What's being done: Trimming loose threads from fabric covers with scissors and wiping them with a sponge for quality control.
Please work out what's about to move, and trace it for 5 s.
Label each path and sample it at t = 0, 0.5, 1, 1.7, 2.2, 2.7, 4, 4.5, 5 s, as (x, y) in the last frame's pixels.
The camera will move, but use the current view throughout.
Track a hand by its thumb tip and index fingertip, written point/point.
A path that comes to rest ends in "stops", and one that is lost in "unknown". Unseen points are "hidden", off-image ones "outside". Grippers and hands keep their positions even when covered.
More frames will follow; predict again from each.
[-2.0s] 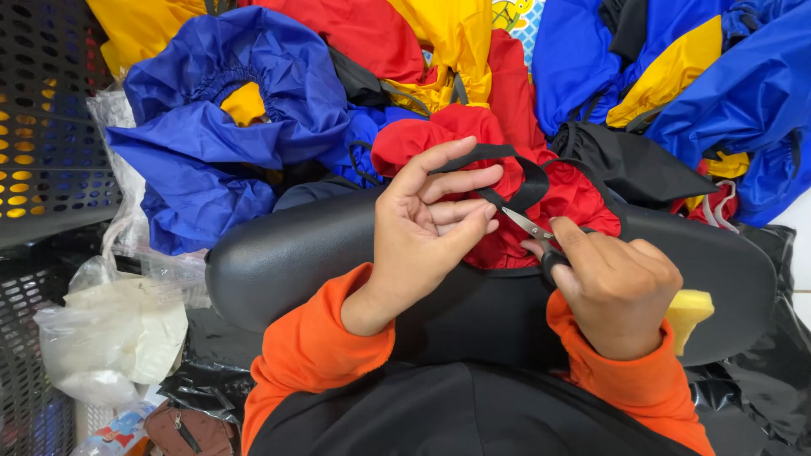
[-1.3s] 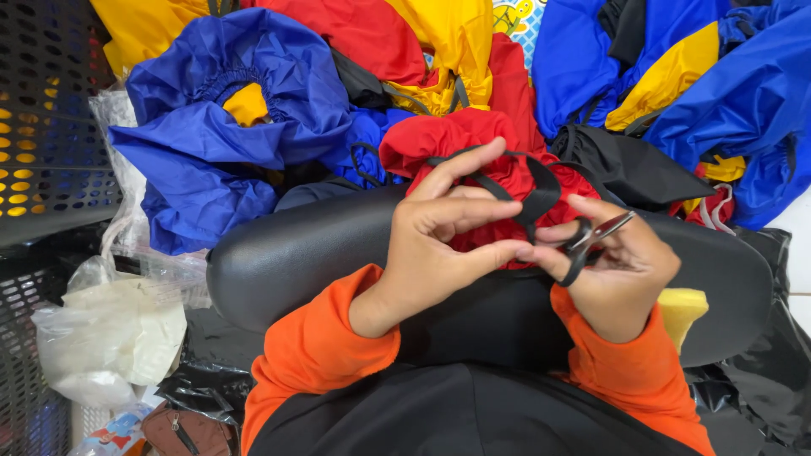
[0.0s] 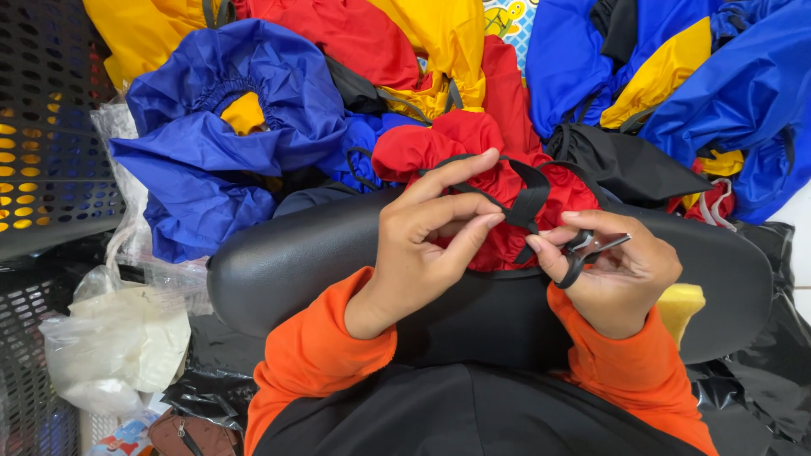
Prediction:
black-handled scissors: (590, 248) (614, 263) (549, 268) (541, 269) (538, 270) (536, 269) (573, 256) (701, 273) (742, 278)
red fabric cover with black trim: (492, 190) (495, 189) (503, 186) (501, 181) (501, 180) (500, 179) (496, 185) (520, 196) (521, 185)
left hand: (493, 213)/(498, 215) (487, 209)/(491, 211) (489, 207)/(489, 189) (501, 238)/(501, 205) (496, 234)/(495, 184) (495, 231)/(498, 186) (501, 234)/(503, 194) (471, 212)/(488, 172) (432, 185)/(449, 183)
right hand: (531, 236)/(569, 216) (600, 336)/(559, 257) (594, 307)/(521, 306) (580, 304)/(522, 307) (572, 306)/(525, 313) (568, 306)/(524, 311) (514, 244)/(556, 227) (608, 241)/(680, 238) (645, 223)/(729, 235)

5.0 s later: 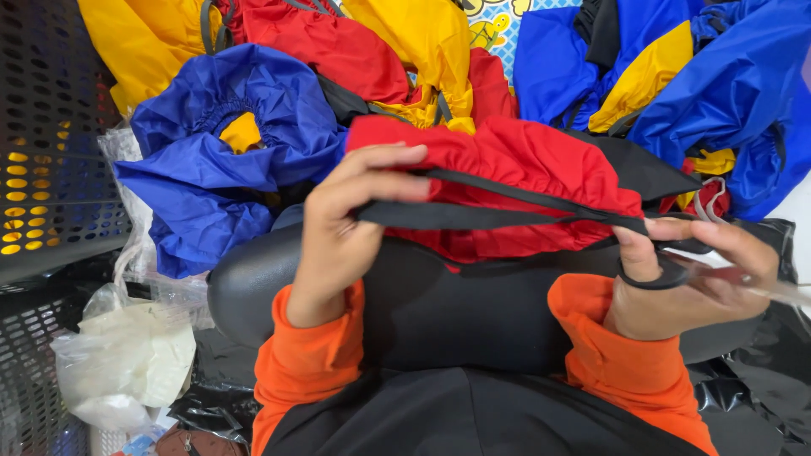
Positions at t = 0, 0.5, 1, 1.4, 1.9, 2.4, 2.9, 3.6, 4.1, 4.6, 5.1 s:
black-handled scissors: (716, 272) (689, 187) (575, 228) (570, 274) (620, 231) (616, 224) (601, 210) (563, 219) (597, 205) (659, 217) (556, 272)
red fabric cover with black trim: (497, 190) (490, 238) (474, 252) (466, 256) (479, 253) (478, 258) (475, 261) (458, 245) (453, 185) (496, 193) (491, 199)
left hand: (411, 193)/(426, 191) (480, 405)/(508, 368) (529, 294)/(531, 249) (502, 242)/(489, 221) (495, 275)/(497, 192) (497, 268)/(506, 203) (496, 257)/(512, 222) (418, 177)/(419, 152) (522, 317)/(491, 219) (496, 246)/(520, 239) (484, 242)/(519, 250)
right hand: (621, 223)/(702, 231) (624, 186)/(655, 173) (527, 247)/(548, 212) (503, 305)/(549, 225) (567, 273)/(575, 240) (582, 273)/(579, 238) (579, 262)/(573, 218) (515, 262)/(528, 213) (541, 232)/(566, 199) (590, 216)/(637, 197) (496, 302)/(518, 241)

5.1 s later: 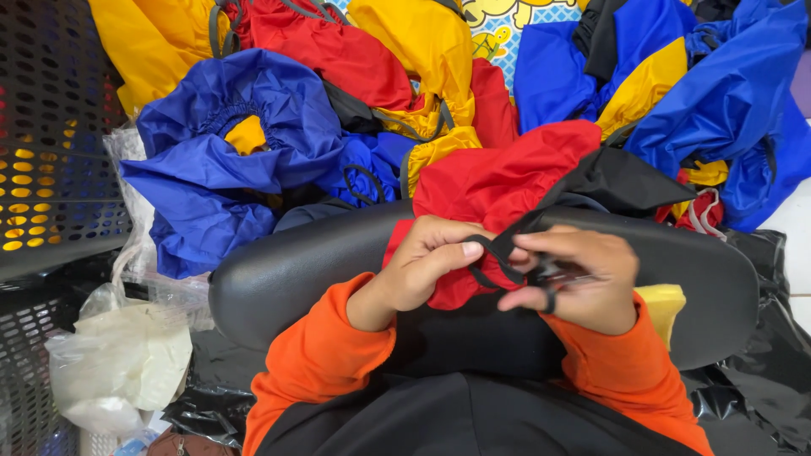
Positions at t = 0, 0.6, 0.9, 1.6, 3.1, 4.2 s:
black-handled scissors: (558, 275) (540, 241) (569, 244) (501, 280) (606, 267) (510, 206)
red fabric cover with black trim: (494, 203) (489, 197) (472, 160) (472, 169) (447, 170) (435, 208)
left hand: (488, 243)/(522, 252) (453, 204)/(480, 219) (420, 191)/(440, 179) (412, 168)/(438, 146) (386, 187)/(377, 149) (377, 259)/(352, 288)
right hand: (497, 304)/(520, 244) (503, 245)/(524, 200) (533, 219)/(554, 202) (503, 257)/(496, 256) (569, 237)/(579, 216) (497, 221)/(514, 200)

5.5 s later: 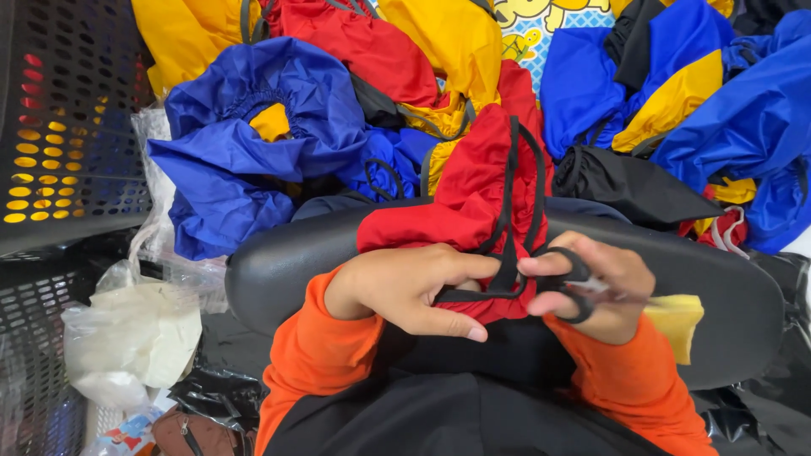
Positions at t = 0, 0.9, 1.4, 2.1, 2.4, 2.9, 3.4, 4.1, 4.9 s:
black-handled scissors: (593, 290) (611, 267) (567, 313) (540, 306) (539, 306) (575, 323) (556, 282) (544, 268) (556, 270)
red fabric cover with black trim: (479, 215) (495, 211) (486, 200) stops
left hand: (478, 323)/(506, 295) (499, 274)/(505, 272) (493, 269)/(504, 263) (498, 280)/(513, 268) (497, 280)/(510, 268) (492, 289)/(491, 288) (491, 285)/(489, 283) (487, 265)/(479, 267) (488, 264)/(481, 268)
right hand: (532, 313)/(576, 241) (552, 291)/(585, 238) (621, 364)/(537, 347) (584, 355)/(519, 345) (580, 352)/(520, 346) (573, 384)/(532, 323) (578, 274)/(564, 254) (559, 255)/(558, 248) (531, 265)/(561, 247)

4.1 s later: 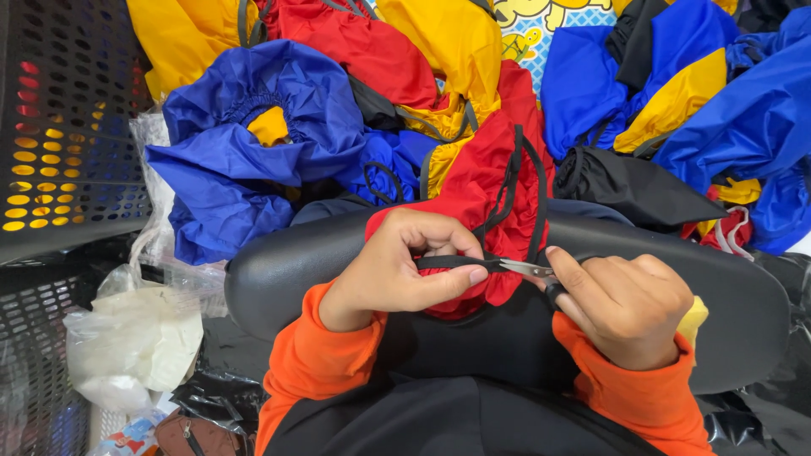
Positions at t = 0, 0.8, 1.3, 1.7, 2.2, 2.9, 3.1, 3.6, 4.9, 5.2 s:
right hand: (557, 259)/(556, 252) (529, 269)/(559, 252) (567, 254)/(559, 258) (596, 263)/(563, 267) (581, 253)/(566, 260) (570, 255)/(565, 262) (591, 266)/(565, 266) (561, 264)/(547, 251) (580, 267)/(560, 263) (548, 252)/(557, 261)

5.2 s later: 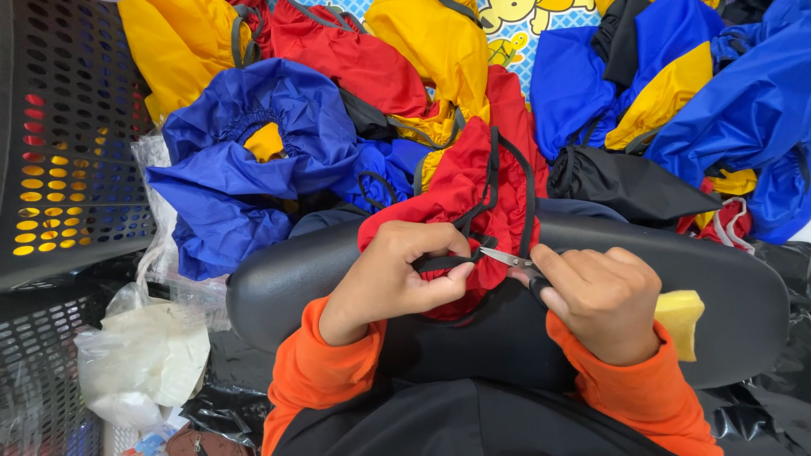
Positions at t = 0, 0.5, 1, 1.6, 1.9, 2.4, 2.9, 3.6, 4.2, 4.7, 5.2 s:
black-handled scissors: (525, 263) (524, 259) (594, 275) (583, 266) (614, 267) (541, 276) (533, 271) (533, 279) (533, 276) (549, 281) (535, 274)
red fabric cover with black trim: (466, 213) (468, 213) (471, 209) (477, 214) (478, 211) (477, 212) (479, 213) stops
left hand: (469, 266)/(458, 271) (484, 272)/(487, 269) (491, 267)/(500, 261) (514, 274)/(526, 250) (514, 271)/(514, 269) (507, 268)/(504, 262) (506, 276)/(507, 263) (505, 283)/(508, 269) (506, 282)/(507, 270) (511, 279)/(512, 265) (509, 287)/(509, 262)
right hand: (535, 251)/(545, 259) (553, 264)/(528, 254) (543, 272)/(586, 233) (525, 263)/(538, 234) (551, 263)/(572, 230) (497, 311)/(547, 260) (507, 283)/(549, 258) (510, 279)/(552, 266) (540, 257)/(556, 264) (517, 284)/(555, 262) (573, 273)/(544, 254)

